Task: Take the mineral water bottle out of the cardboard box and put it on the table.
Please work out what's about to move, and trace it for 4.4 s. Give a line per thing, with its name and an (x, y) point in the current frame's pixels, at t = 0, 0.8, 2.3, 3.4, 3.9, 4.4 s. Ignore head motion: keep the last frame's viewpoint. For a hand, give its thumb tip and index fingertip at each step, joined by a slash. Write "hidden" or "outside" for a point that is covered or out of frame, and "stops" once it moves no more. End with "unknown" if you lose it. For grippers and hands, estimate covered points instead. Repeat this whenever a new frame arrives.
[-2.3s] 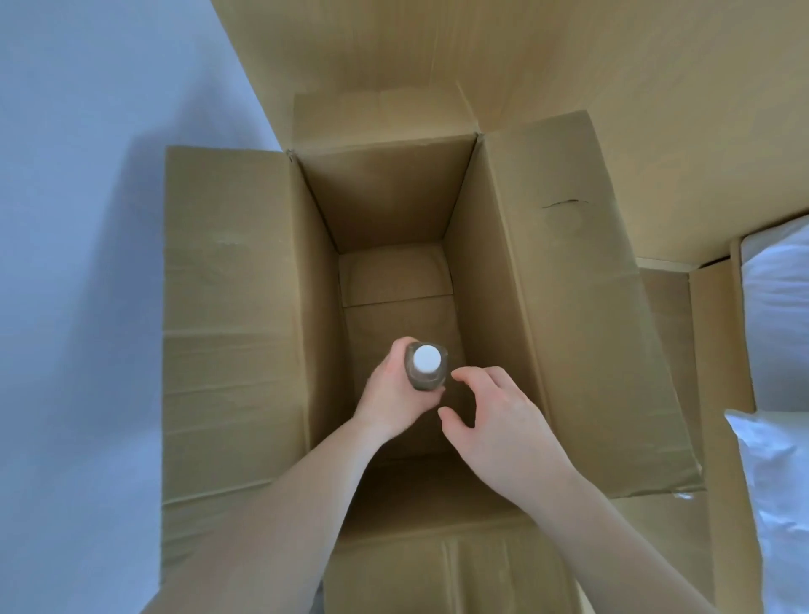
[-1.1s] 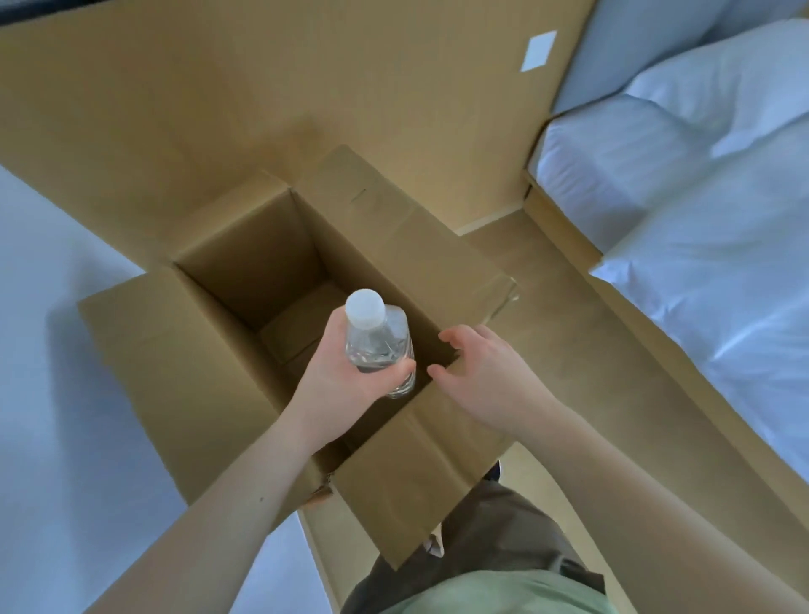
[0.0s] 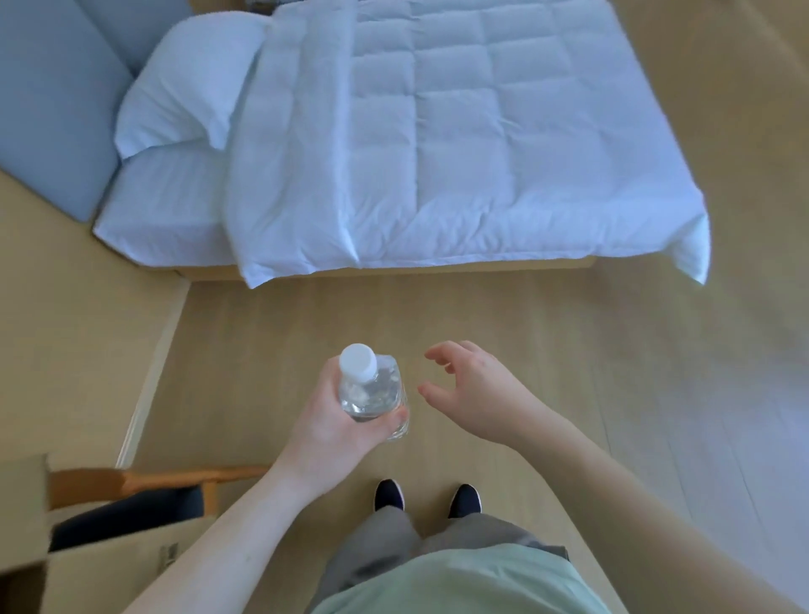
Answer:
clear water bottle with red label: (373, 390) (590, 258) outside outside outside outside
left hand: (406, 415)/(373, 364) (599, 287)/(602, 247) outside outside outside outside
right hand: (420, 382)/(424, 351) (639, 279)/(655, 269) outside outside outside outside

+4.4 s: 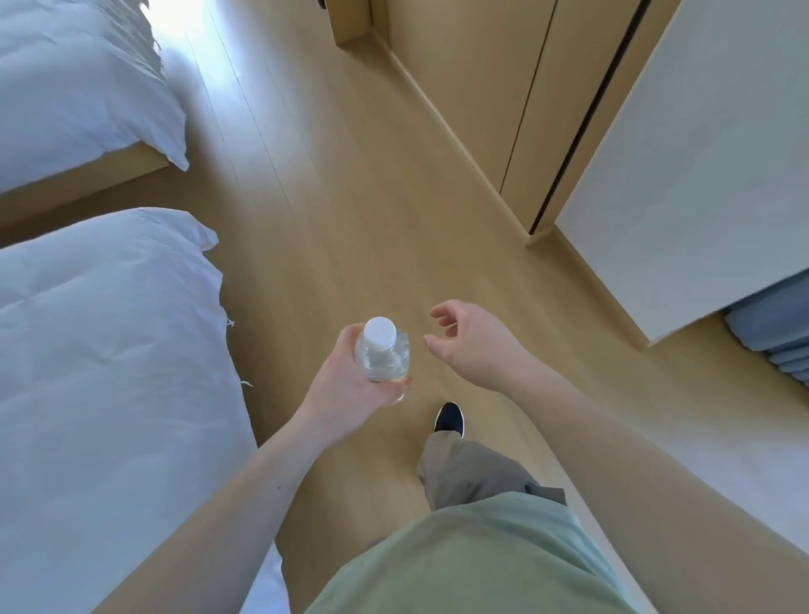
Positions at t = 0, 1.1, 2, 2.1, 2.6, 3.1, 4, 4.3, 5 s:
clear water bottle with red label: (383, 354) (323, 105) (311, 3) outside outside outside outside outside outside
left hand: (413, 381)/(380, 334) (329, 74)/(310, 54) outside outside outside outside outside outside outside
right hand: (424, 333)/(430, 308) (346, 64)/(353, 63) outside outside outside outside outside outside outside

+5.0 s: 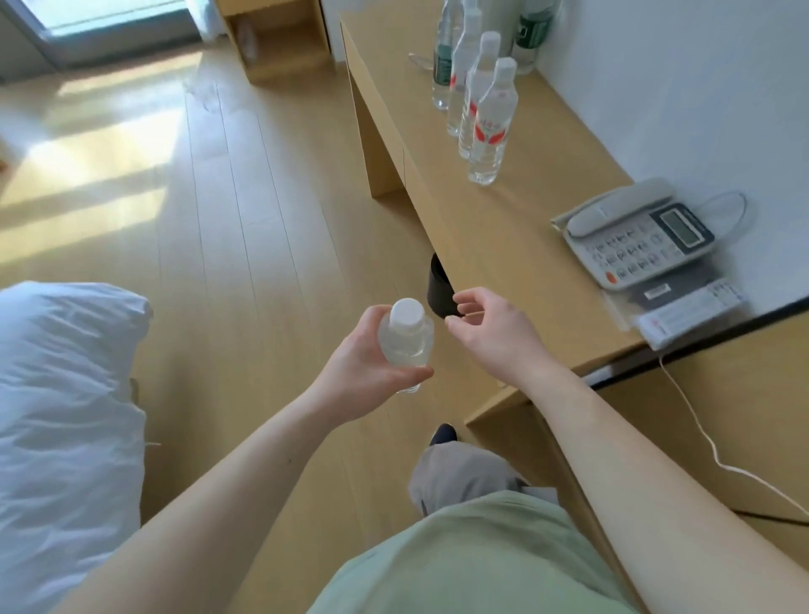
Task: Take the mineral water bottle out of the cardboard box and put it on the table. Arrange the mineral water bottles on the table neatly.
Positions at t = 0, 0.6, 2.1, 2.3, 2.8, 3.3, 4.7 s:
clear water bottle with red label: (407, 339) (439, 178) outside stops
clear water bottle with green label: (445, 59) (445, 59) (445, 59) (445, 59) (445, 59) (445, 59) (540, 16)
left hand: (432, 368)/(408, 315) (453, 206)/(443, 168) (541, 88)/(581, 48) (552, 36)/(588, 9) outside outside (546, 8)/(564, 8)
right hand: (448, 314)/(452, 295) (468, 187)/(477, 181) (550, 125)/(552, 118) (559, 73)/(554, 71) (536, 6)/(550, 8) outside (542, 7)/(555, 20)

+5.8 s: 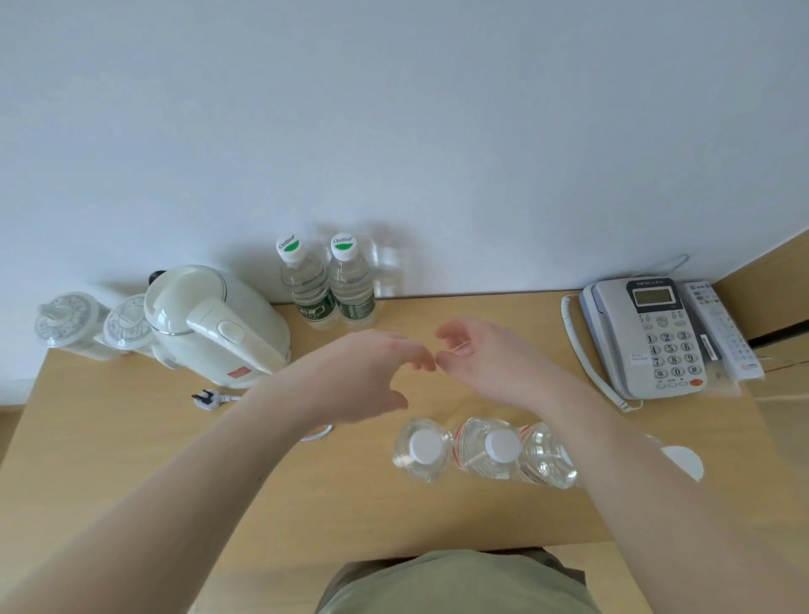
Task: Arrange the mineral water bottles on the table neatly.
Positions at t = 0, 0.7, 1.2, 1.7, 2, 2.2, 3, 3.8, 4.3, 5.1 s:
clear water bottle with red label: (422, 449) (425, 454) (425, 367) (416, 295) (408, 291) (404, 285) (406, 278) stops
clear water bottle with red label: (488, 448) (488, 448) (488, 448) (488, 448) (488, 448) (488, 448) (488, 448) (488, 448) (496, 451) (479, 391)
left hand: (408, 398)/(439, 360) (424, 459)/(448, 433) (421, 367)/(446, 345) (418, 285)/(433, 269) (407, 278)/(424, 266) (403, 272)/(419, 261) (412, 259)/(439, 245) (484, 418)/(517, 375) (511, 457)/(528, 422) (497, 387)/(503, 363)
right hand: (434, 352)/(434, 331) (460, 392)/(454, 373) (473, 348)/(462, 334) (473, 315)/(464, 305) (464, 312)/(458, 302) (460, 312)/(454, 302) (471, 332)/(464, 320) (527, 387)/(516, 367) (536, 390)/(525, 368) (521, 372)/(504, 355)

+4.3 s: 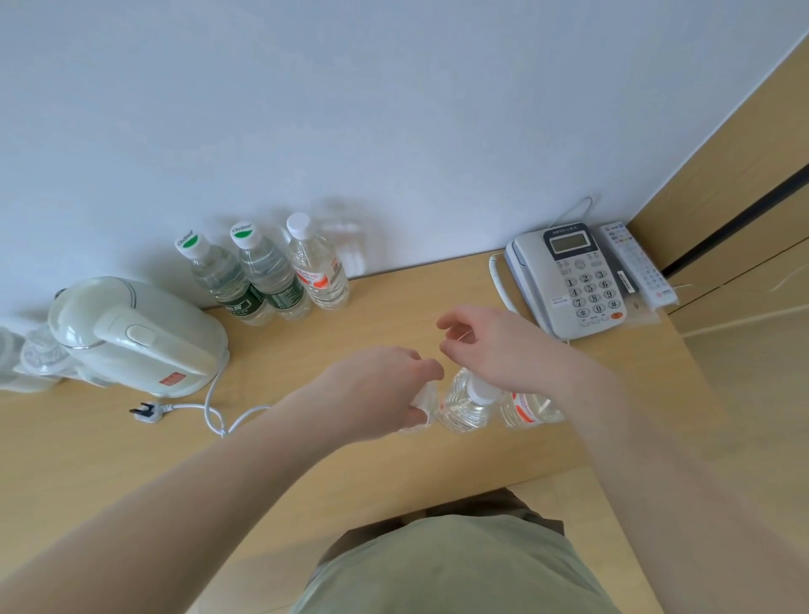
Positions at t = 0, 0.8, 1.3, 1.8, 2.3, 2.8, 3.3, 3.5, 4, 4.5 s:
clear water bottle with red label: (420, 405) (400, 351) (381, 287) (363, 266) stops
clear water bottle with red label: (471, 400) (471, 400) (471, 400) (471, 400) (471, 400) (471, 400) (471, 400) (478, 400) (464, 402) (441, 345)
left hand: (427, 405)/(443, 371) (409, 344)/(416, 322) (386, 277)/(392, 259) (368, 253)/(372, 239) (366, 239)/(370, 225) (413, 252)/(425, 235) (470, 374)/(490, 348) (481, 420)/(507, 375) (468, 402)/(488, 383) (448, 340)/(461, 321)
right hand: (439, 339)/(433, 322) (428, 326)/(417, 315) (418, 308)/(405, 298) (397, 276)/(387, 270) (400, 244)/(392, 234) (433, 274)/(425, 256) (490, 343)/(480, 315) (506, 364)/(497, 332) (503, 371)/(488, 332) (477, 315)/(464, 284)

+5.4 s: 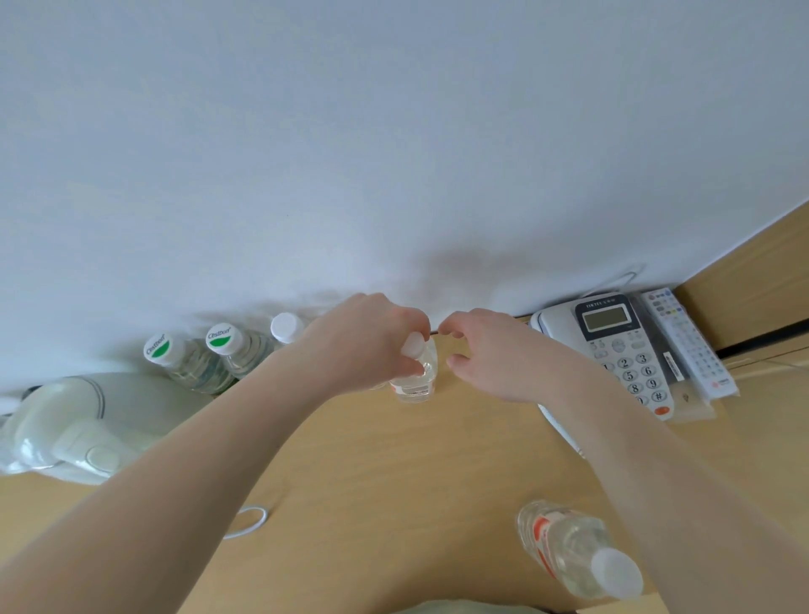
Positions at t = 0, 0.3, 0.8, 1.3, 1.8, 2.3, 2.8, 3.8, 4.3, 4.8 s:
clear water bottle with red label: (575, 548) (575, 548) (575, 548) (575, 548) (575, 548) (583, 549) (561, 531) (466, 348) (460, 337) (456, 334)
clear water bottle with red label: (415, 367) (411, 346) (410, 347) (416, 361) stops
left hand: (423, 359)/(427, 335) (416, 337)/(418, 316) (420, 337)/(419, 316) (442, 351)/(450, 328) (539, 500)/(549, 468) (619, 605)/(638, 556) (592, 566)/(595, 522) (478, 347)/(486, 325) (466, 320)/(479, 300) (444, 331)/(464, 274)
right hand: (449, 350)/(437, 322) (438, 340)/(429, 315) (447, 341)/(440, 316) (496, 393)/(486, 359) (575, 467)/(562, 420) (624, 522)/(607, 471) (602, 488)/(586, 448) (498, 361)/(501, 330) (472, 350)/(479, 318) (477, 369)/(480, 331)

